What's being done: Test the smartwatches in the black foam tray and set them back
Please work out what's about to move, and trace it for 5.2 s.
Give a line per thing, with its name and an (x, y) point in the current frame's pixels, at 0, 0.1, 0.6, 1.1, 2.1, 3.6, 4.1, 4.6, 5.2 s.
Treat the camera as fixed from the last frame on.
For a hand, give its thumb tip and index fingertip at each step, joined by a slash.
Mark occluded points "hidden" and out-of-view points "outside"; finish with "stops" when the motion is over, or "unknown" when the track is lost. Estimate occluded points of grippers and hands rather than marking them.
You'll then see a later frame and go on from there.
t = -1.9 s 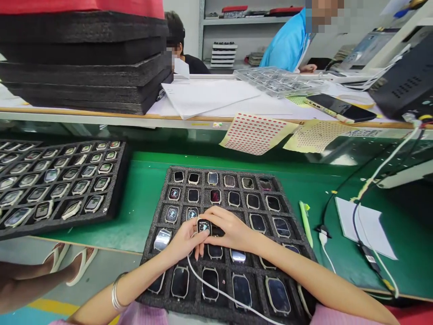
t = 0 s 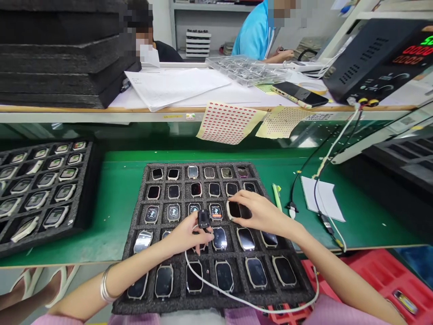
black charging dock with white cable: (204, 218) (203, 218) (198, 219) (195, 222) (187, 206) (195, 203) (204, 192) (204, 195) (193, 202)
silver smartwatch: (237, 209) (230, 217) (203, 216) (196, 216) (188, 201) (220, 185) stops
silver smartwatch: (256, 208) (256, 208) (256, 208) (256, 208) (256, 208) hidden hidden hidden (201, 197)
left hand: (215, 236)/(211, 222) (216, 238)/(211, 221) (212, 221)/(210, 217) (204, 219)/(201, 220) (194, 203)/(194, 202) (204, 211)/(203, 202) (216, 205)/(212, 195) (212, 208)/(209, 195) (207, 217)/(207, 198)
right hand: (234, 219)/(227, 203) (224, 225)/(217, 207) (207, 224)/(197, 211) (232, 299)/(206, 272) (189, 210)/(183, 193) (215, 192)/(212, 178) unknown

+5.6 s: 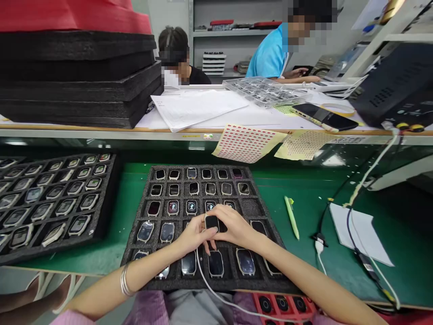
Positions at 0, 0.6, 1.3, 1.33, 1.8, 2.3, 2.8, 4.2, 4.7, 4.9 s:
black charging dock with white cable: (206, 227) hidden hidden hidden (215, 226) (219, 230) (227, 232) hidden hidden hidden
silver smartwatch: (212, 223) (213, 224) (214, 226) (214, 226) (230, 215) (254, 209) stops
silver smartwatch: (258, 228) (258, 228) (258, 228) (258, 228) (262, 231) (266, 234) (240, 236) (223, 234) stops
left hand: (222, 229)/(220, 218) (222, 226)/(219, 227) (222, 229)/(222, 224) (222, 230)/(222, 223) (225, 237)/(222, 224) (227, 241)/(225, 229) (236, 255)/(234, 236) (232, 238)/(226, 237) stops
right hand: (210, 235)/(208, 218) (214, 236)/(208, 216) (215, 234)/(209, 218) (215, 234)/(209, 218) (232, 225)/(227, 204) (266, 235)/(259, 223) (246, 247)/(237, 227) (225, 245)/(218, 223) (226, 246)/(220, 226) (225, 246)/(219, 226)

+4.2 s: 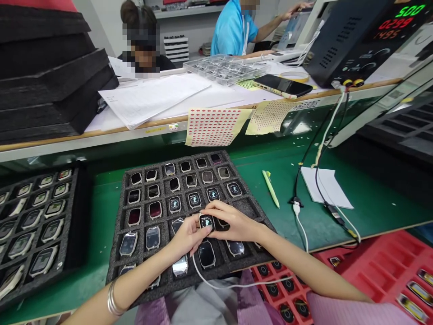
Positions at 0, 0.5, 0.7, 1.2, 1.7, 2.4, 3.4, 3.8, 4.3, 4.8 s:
black charging dock with white cable: hidden hidden hidden (208, 223) (193, 224) (183, 227) hidden hidden (189, 223) (181, 228)
silver smartwatch: (207, 222) (208, 223) (208, 224) (248, 210) (247, 208) stops
silver smartwatch: (225, 218) (225, 218) (225, 218) (225, 218) (225, 215) (189, 222) (193, 223) (192, 224) (201, 216) hidden
left hand: (215, 224)/(212, 224) (216, 225)/(212, 225) (215, 226)/(213, 225) (218, 232)/(215, 227) (203, 233)/(202, 225) (197, 223)/(198, 221) (198, 224)/(201, 217) (197, 224)/(200, 220) (199, 231)/(198, 216) (188, 240)/(188, 230)
right hand: (210, 232)/(200, 212) (211, 233)/(202, 215) (210, 233)/(202, 216) (249, 215)/(240, 198) (224, 223)/(216, 210) (191, 232)/(182, 218) (194, 234)/(189, 218) (193, 234)/(188, 220) (203, 227)/(197, 209) (205, 230)/(199, 217)

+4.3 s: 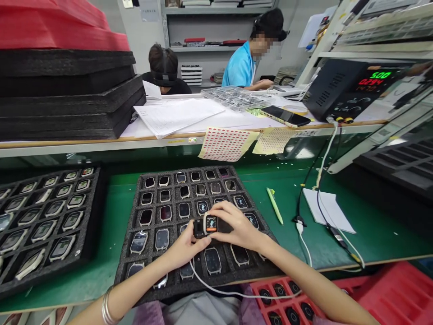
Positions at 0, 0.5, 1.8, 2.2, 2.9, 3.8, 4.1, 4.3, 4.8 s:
black charging dock with white cable: (200, 228) (192, 233) hidden hidden hidden (171, 235) (168, 239) hidden hidden
silver smartwatch: (211, 223) hidden (230, 221) stops
silver smartwatch: hidden (206, 229) (189, 234) (190, 234) (193, 235) hidden hidden hidden (210, 223)
silver smartwatch: (183, 230) hidden hidden hidden hidden (187, 229) (172, 235) (169, 234) (168, 238)
left hand: (209, 236)/(207, 224) (199, 243)/(197, 236) (195, 236)/(194, 232) (195, 236)/(195, 231) (197, 242)/(197, 233) (178, 248)/(180, 238) (179, 245)/(181, 234) (177, 239)/(179, 235) (177, 239)/(177, 239)
right hand: (213, 233)/(208, 216) (213, 238)/(208, 225) (191, 241)/(183, 226) (191, 242)/(185, 227) (193, 244)/(186, 229) (187, 238)/(181, 224) (177, 242)/(167, 228) (174, 244)/(165, 230) (171, 250)/(166, 231)

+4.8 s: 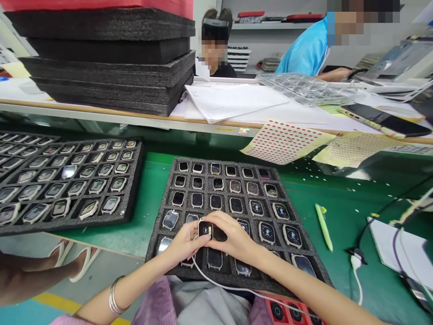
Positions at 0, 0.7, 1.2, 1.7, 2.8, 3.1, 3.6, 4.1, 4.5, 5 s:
silver smartwatch: (205, 230) (205, 244) (205, 231) (217, 224) (218, 220) stops
silver smartwatch: (191, 219) (191, 219) (191, 219) (191, 219) (180, 227) (178, 230) (179, 229) (180, 230) stops
left hand: (214, 234)/(210, 232) (210, 254)/(210, 250) (214, 237)/(214, 230) (188, 229)/(187, 222) (185, 230)/(188, 223) (185, 233)/(189, 226) (186, 232)/(190, 223) (186, 233)/(189, 221) (187, 237)/(191, 223) (188, 238)/(190, 225)
right hand: (205, 242)/(202, 222) (215, 248)/(205, 233) (208, 243)/(201, 222) (213, 232)/(208, 215) (182, 235)/(174, 220) (181, 240)/(173, 222) (181, 240)/(174, 222) (182, 239)/(176, 224) stops

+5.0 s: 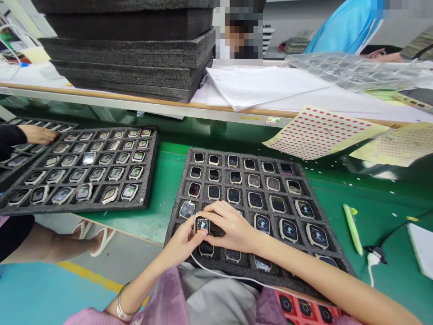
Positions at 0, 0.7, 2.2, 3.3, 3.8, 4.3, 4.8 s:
black charging dock with white cable: hidden (175, 221) (180, 228) hidden hidden (178, 220) (183, 231)
silver smartwatch: (187, 209) (184, 210) (186, 221) (182, 223) (186, 222) (190, 223) (193, 237)
left hand: (208, 231)/(209, 218) (185, 225)/(182, 220) (194, 228)/(193, 213) (188, 224)/(190, 226) (193, 227)/(193, 218) (186, 220)/(187, 220) (193, 239)/(192, 234)
right hand: (206, 232)/(199, 216) (184, 213)/(186, 206) (193, 224)/(179, 217) (189, 229)/(174, 216) (192, 228)/(179, 215) (193, 237)/(181, 213) (197, 240)/(188, 234)

